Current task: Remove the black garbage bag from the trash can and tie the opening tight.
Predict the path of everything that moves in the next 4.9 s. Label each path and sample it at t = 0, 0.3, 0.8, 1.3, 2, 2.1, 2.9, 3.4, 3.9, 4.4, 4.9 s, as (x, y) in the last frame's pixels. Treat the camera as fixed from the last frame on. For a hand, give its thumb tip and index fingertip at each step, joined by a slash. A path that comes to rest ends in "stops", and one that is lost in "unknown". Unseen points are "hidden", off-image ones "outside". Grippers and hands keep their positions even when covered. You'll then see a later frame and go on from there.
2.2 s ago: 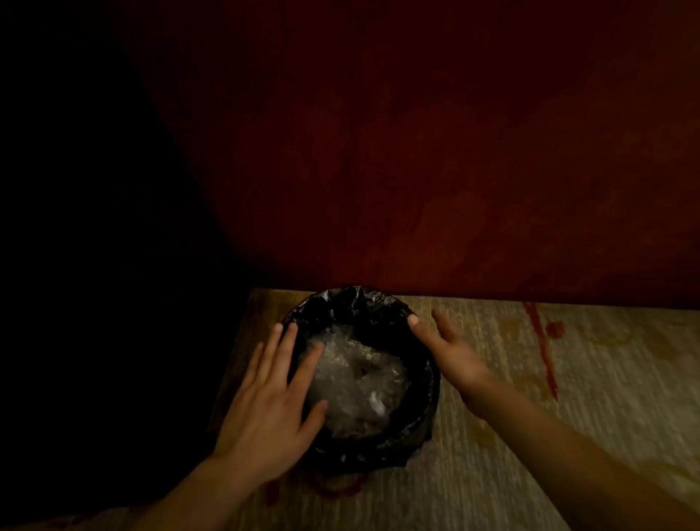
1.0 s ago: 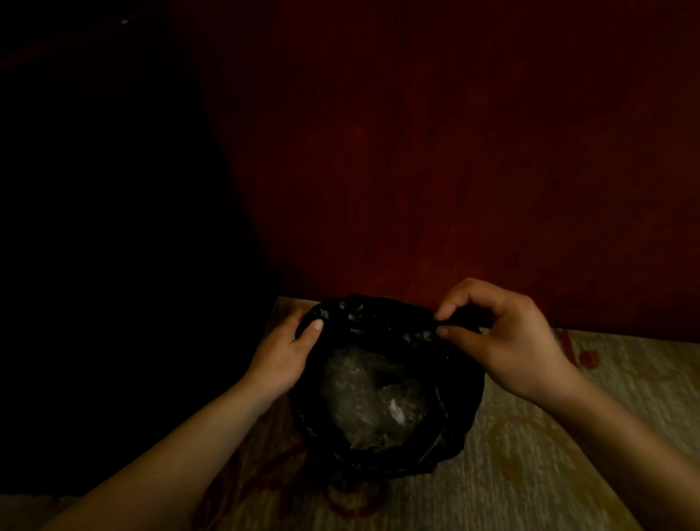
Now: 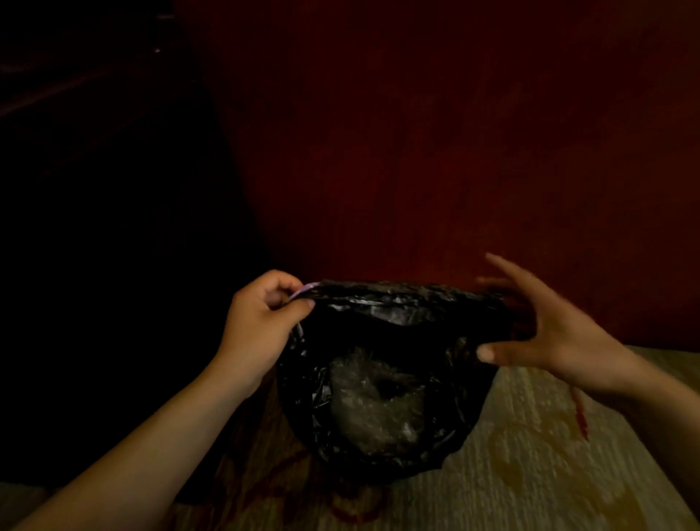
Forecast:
black drawstring garbage bag: (387, 377) (387, 374) (391, 347) (389, 334) (384, 317) (376, 321) (378, 340) (394, 324) (377, 308) (375, 333) (380, 337)
left hand: (311, 299)/(309, 297) (316, 289)/(322, 289) (306, 278)/(303, 270) (288, 272)/(284, 279) (304, 234)/(301, 241) (309, 223)/(303, 230) (298, 185)/(296, 190) (316, 137)/(312, 147) (312, 37)/(303, 48) (388, 80)/(372, 88) (376, 266)/(382, 256)
right hand: (474, 350)/(477, 262) (480, 395)/(482, 394) (477, 364)/(476, 339) (498, 332)/(507, 340) (498, 242)/(498, 242) (487, 239)/(487, 241) (515, 196)/(515, 194) (464, 131)/(469, 133) outside (370, 136)/(363, 130) (411, 53)/(409, 66)

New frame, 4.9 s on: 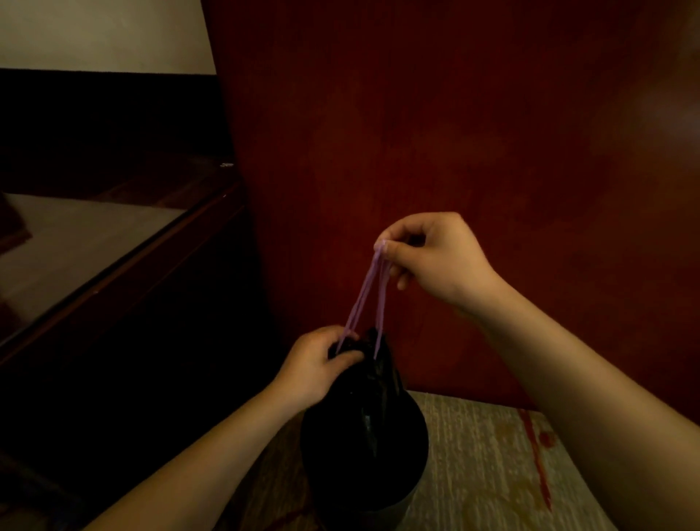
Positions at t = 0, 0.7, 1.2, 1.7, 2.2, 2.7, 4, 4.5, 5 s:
black drawstring garbage bag: (361, 403) (350, 405) (346, 412) (344, 414) (351, 417) (357, 419) (356, 394) (442, 156) hidden
left hand: (361, 351)/(366, 345) (361, 302)/(370, 312) (369, 309)/(375, 340) (356, 342)/(360, 334) (357, 331)/(355, 330) (305, 399)/(302, 404) (336, 352)/(346, 335) (420, 98)/(430, 96) unknown
right hand: (381, 244)/(380, 252) (378, 266)/(375, 251) (365, 311)/(361, 291) (370, 356)/(371, 354) (363, 323)/(358, 327) (423, 373)/(416, 374) (387, 347)/(390, 349) (526, 76)/(533, 79) unknown

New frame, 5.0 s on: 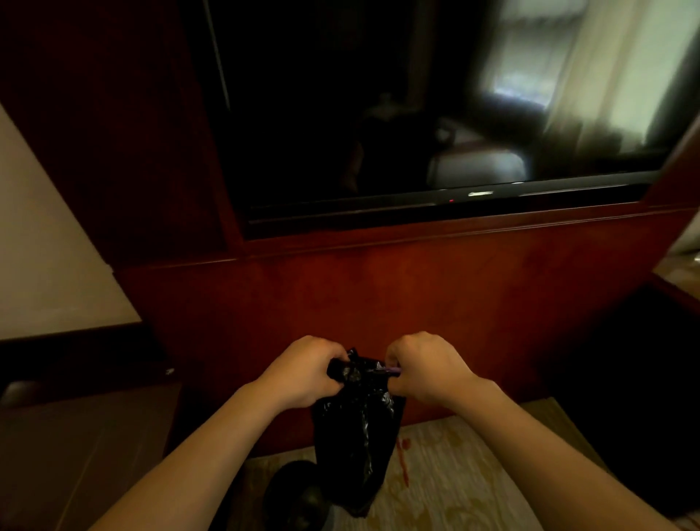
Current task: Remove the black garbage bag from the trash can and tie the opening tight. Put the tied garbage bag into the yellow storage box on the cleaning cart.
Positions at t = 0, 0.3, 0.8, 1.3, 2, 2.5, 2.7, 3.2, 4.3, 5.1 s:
black drawstring garbage bag: (357, 429) (456, 442) (669, 491) outside hidden hidden hidden hidden hidden hidden
left hand: (342, 381)/(348, 367) (439, 381)/(448, 373) (657, 428)/(671, 431) outside unknown
right hand: (392, 376)/(393, 372) (499, 387)/(497, 379) outside outside unknown

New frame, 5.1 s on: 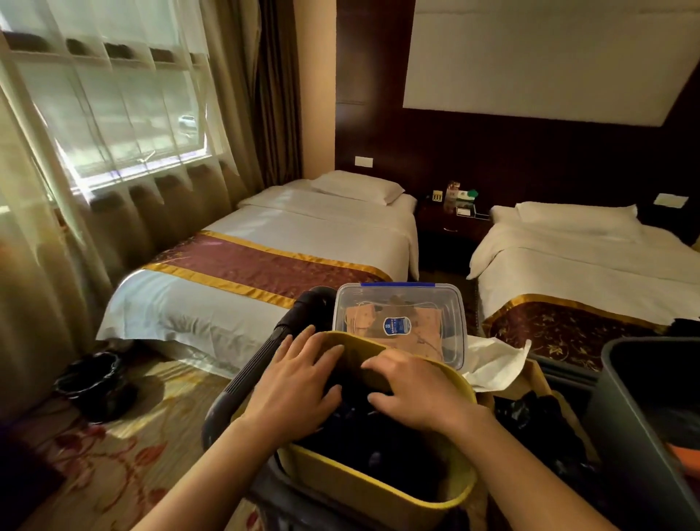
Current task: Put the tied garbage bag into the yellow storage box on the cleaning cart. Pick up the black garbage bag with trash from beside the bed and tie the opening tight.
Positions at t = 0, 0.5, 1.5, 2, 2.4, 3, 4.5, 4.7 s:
left hand: (343, 383)/(345, 340) (225, 381)/(207, 337) outside outside outside (53, 357)/(34, 361) (54, 383)/(45, 376) (50, 383)/(40, 375)
right hand: (367, 392)/(356, 356) (269, 366)/(263, 331) (35, 324)/(42, 305) (38, 287)/(46, 280) (45, 276)/(51, 274) (98, 319)/(101, 320) (86, 351)/(90, 351) (87, 360)/(88, 360)

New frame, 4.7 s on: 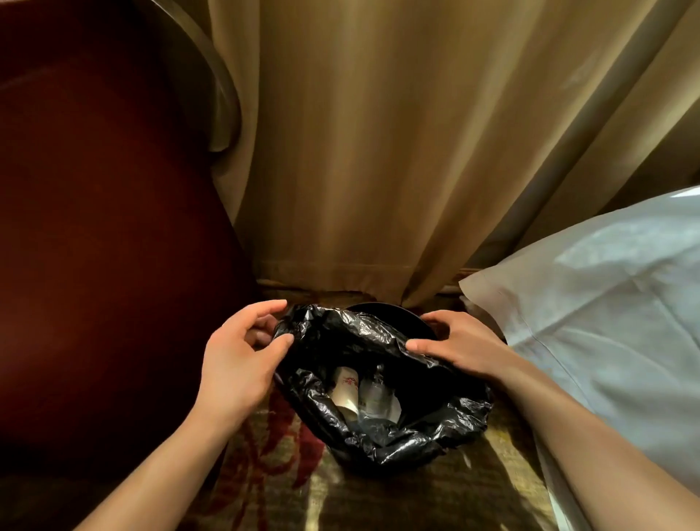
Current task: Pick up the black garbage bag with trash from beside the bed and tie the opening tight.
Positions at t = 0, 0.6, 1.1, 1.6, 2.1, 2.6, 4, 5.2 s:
black drawstring garbage bag: (378, 388) (372, 381) (369, 380) (380, 363) (375, 360) (371, 355) (395, 296) (393, 297)
left hand: (291, 337)/(290, 303) (267, 332)/(273, 302) (273, 386)/(269, 365) (267, 346)/(275, 320) (257, 328)/(258, 310) (258, 319)/(268, 307) (302, 69)/(290, 40) outside
right hand: (404, 341)/(411, 326) (429, 314)/(439, 312) (461, 371)/(453, 352) (486, 343)/(486, 295) (489, 297)/(492, 306) (470, 294)/(473, 303) (521, 22)/(522, 41) outside

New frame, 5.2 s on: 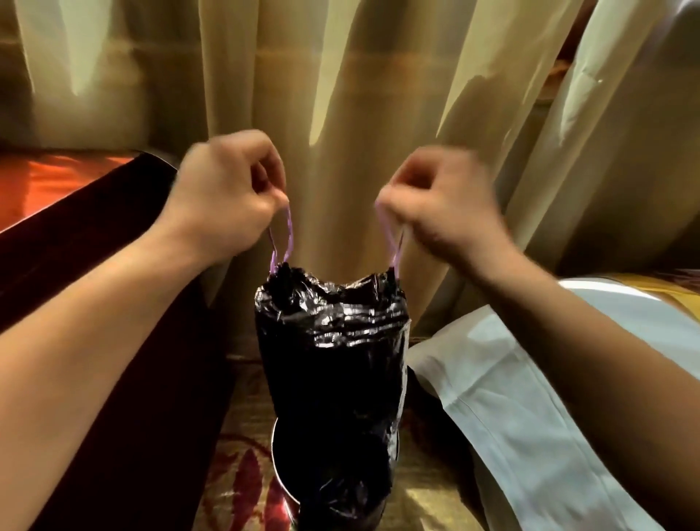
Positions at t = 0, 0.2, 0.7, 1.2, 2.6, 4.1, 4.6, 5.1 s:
black drawstring garbage bag: (334, 389) (333, 387) (339, 398) (336, 393) (339, 412) (333, 405) (323, 403) (331, 413)
left hand: (283, 205)/(286, 198) (281, 217)/(277, 210) (272, 236)/(273, 231) (284, 212)/(277, 203) (352, 288)/(365, 291) (323, 269)/(331, 271) (306, 283)/(306, 282) (246, 341)/(265, 341)
right hand: (375, 197)/(382, 204) (395, 196)/(395, 201) (399, 233)/(405, 241) (410, 200)/(416, 206) (317, 246)/(323, 245) (336, 277)/(320, 286) (338, 270)/(336, 274) (403, 305)/(400, 313)

